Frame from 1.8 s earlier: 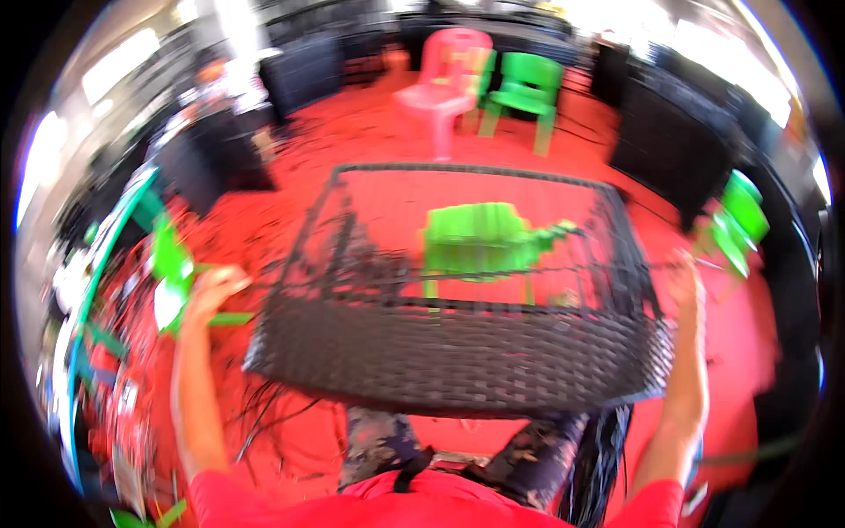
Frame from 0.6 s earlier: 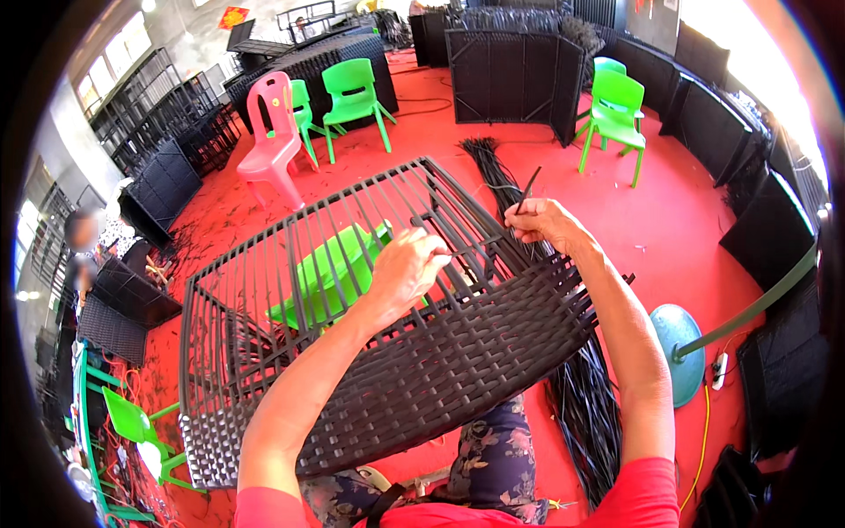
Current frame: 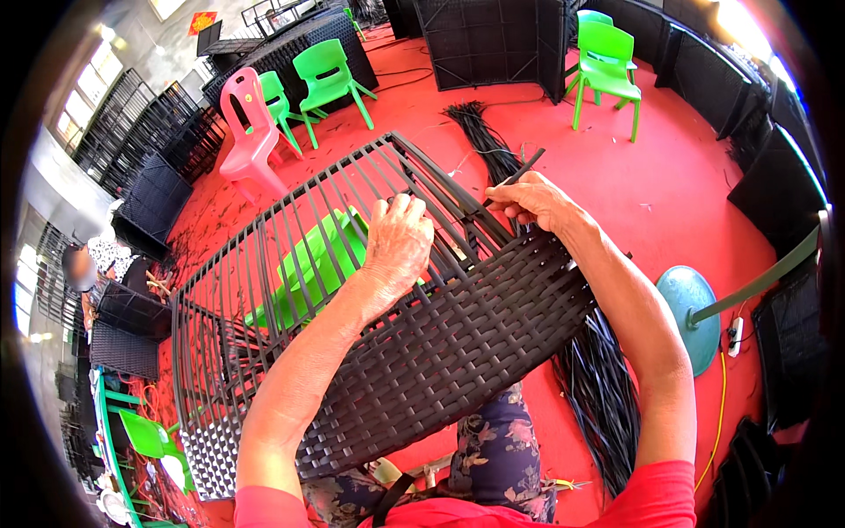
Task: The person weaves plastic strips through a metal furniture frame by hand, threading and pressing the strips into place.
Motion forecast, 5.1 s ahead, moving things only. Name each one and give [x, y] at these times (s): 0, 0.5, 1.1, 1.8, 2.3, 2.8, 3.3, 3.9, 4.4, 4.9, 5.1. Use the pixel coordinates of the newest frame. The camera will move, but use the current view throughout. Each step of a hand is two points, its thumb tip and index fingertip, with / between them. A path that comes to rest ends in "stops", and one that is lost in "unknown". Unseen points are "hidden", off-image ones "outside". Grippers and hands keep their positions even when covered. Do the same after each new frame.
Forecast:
black plastic weaving strip: [442, 230] [458, 262] [414, 278] [385, 285] [337, 316] [311, 339] [296, 342] [285, 372] [291, 371] [281, 369] [275, 372]
left hand: [419, 239]/[416, 235] [446, 272]/[437, 278] [407, 253]/[403, 245] [370, 291]/[364, 288] [314, 322]/[309, 319] [298, 330]/[301, 327] [268, 357]/[265, 356] [228, 383]/[228, 378] [239, 391]/[234, 388] [213, 375]/[217, 377] [205, 399]/[204, 395]
right hand: [487, 189]/[494, 204] [508, 198]/[509, 196] [454, 259]/[449, 246] [452, 269]/[454, 260] [455, 266]/[459, 261] [460, 266]/[465, 260] [465, 263]/[469, 256] [467, 257]/[474, 256] [473, 253]/[480, 252] [472, 251]/[485, 250] [472, 249]/[489, 249]

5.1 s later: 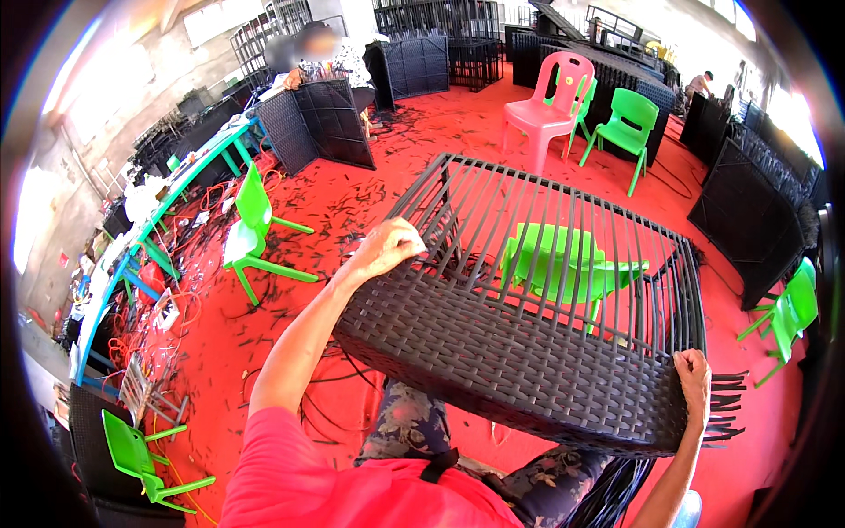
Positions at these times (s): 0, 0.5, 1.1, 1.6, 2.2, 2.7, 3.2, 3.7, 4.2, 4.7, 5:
left hand: [422, 250]/[421, 246] [420, 266]/[419, 261] [390, 258]/[397, 254] [408, 254]/[411, 247] [408, 256]/[398, 256] [374, 239]/[379, 236] [385, 242]/[391, 234] [376, 234]/[362, 246] [374, 225]/[362, 222] [439, 283]/[437, 259] [495, 329]/[501, 300]
right hand: [680, 356]/[684, 365] [680, 356]/[685, 366] [680, 358]/[685, 366] [681, 358]/[687, 368] [681, 359]/[686, 368] [681, 358]/[686, 367] [683, 360]/[687, 369] [684, 361]/[688, 369] [690, 364]/[693, 371] [683, 379]/[686, 370] [672, 383]/[682, 366]

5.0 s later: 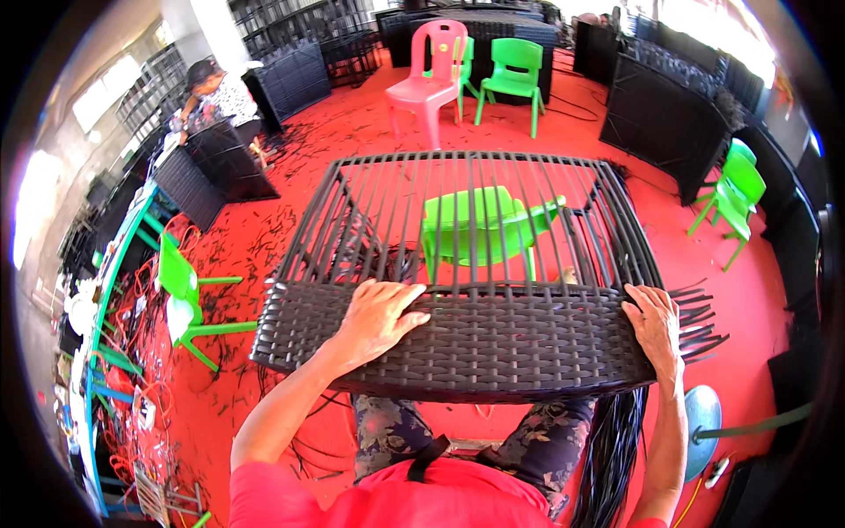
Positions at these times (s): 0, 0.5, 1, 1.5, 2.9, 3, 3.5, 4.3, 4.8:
left hand: [423, 319]/[419, 289] [492, 332]/[489, 294] [538, 344]/[535, 301] [536, 343]/[537, 299] [271, 267]/[274, 265] [268, 269]/[269, 264] [258, 266]/[255, 276] [247, 258]/[245, 272] [534, 326]/[539, 285]
right hand: [629, 307]/[633, 286] [621, 309]/[628, 288] [618, 306]/[636, 280] [651, 307]/[676, 292] [625, 314]/[637, 292] [621, 313]/[639, 291] [620, 311]/[646, 291] [617, 306]/[628, 283] [610, 313]/[618, 292]

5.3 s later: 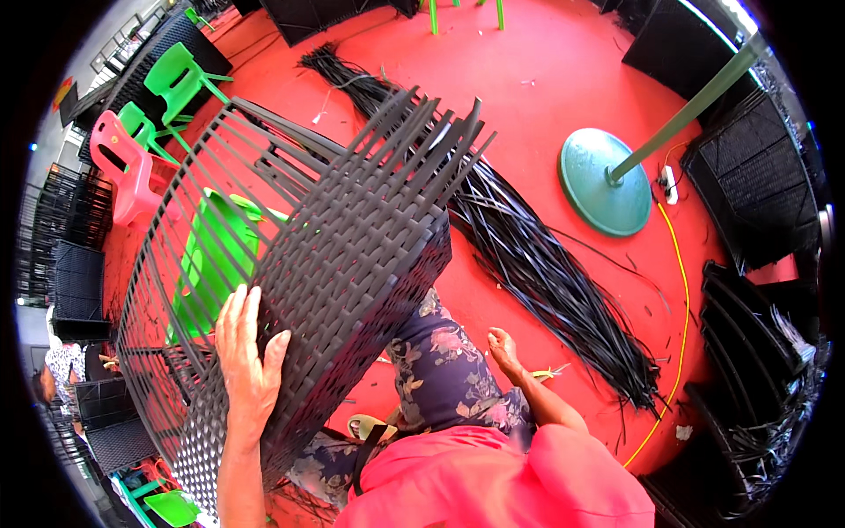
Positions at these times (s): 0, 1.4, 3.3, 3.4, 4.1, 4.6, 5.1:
black plastic weaving strip: hidden hidden hidden hidden [475, 377] [443, 378] [290, 175]
left hand: [286, 333]/[252, 291] [276, 347]/[235, 303] [383, 413]/[387, 406] [389, 412]/[394, 405] [425, 343]/[442, 353] [400, 384]/[432, 316] [292, 177]/[290, 170]
right hand: [486, 333]/[488, 327] [499, 229]/[499, 231] [509, 341]/[511, 341] [526, 327]/[527, 325] [519, 396]/[516, 393] [462, 392]/[436, 353] [371, 65]/[380, 62]

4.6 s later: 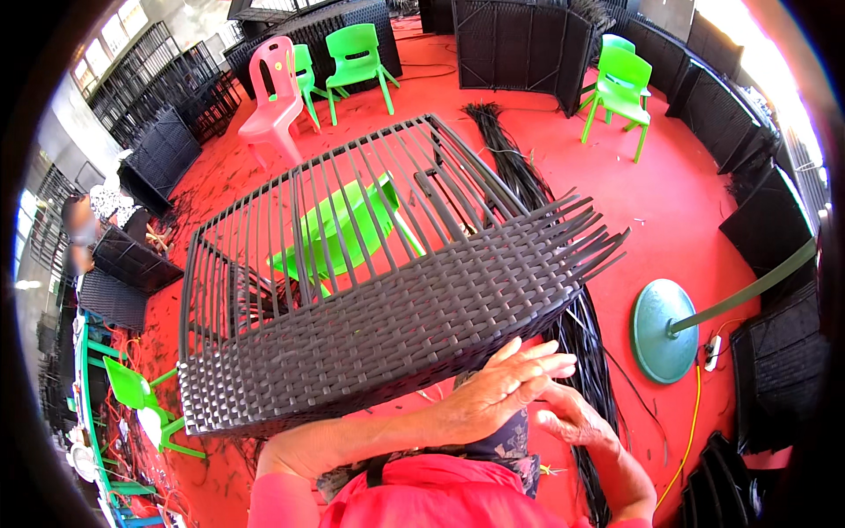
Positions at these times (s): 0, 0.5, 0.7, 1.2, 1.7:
black plastic weaving strip: [539, 400] [486, 211] [496, 200] stops
left hand: [543, 378]/[566, 350] [485, 213]/[480, 205] [485, 212]/[484, 206] [488, 213]/[484, 211] [484, 205]/[476, 201]
right hand: [534, 421]/[522, 389] [581, 175]/[583, 174] [532, 178]/[537, 175] [523, 190]/[526, 187] [508, 184]/[505, 183]

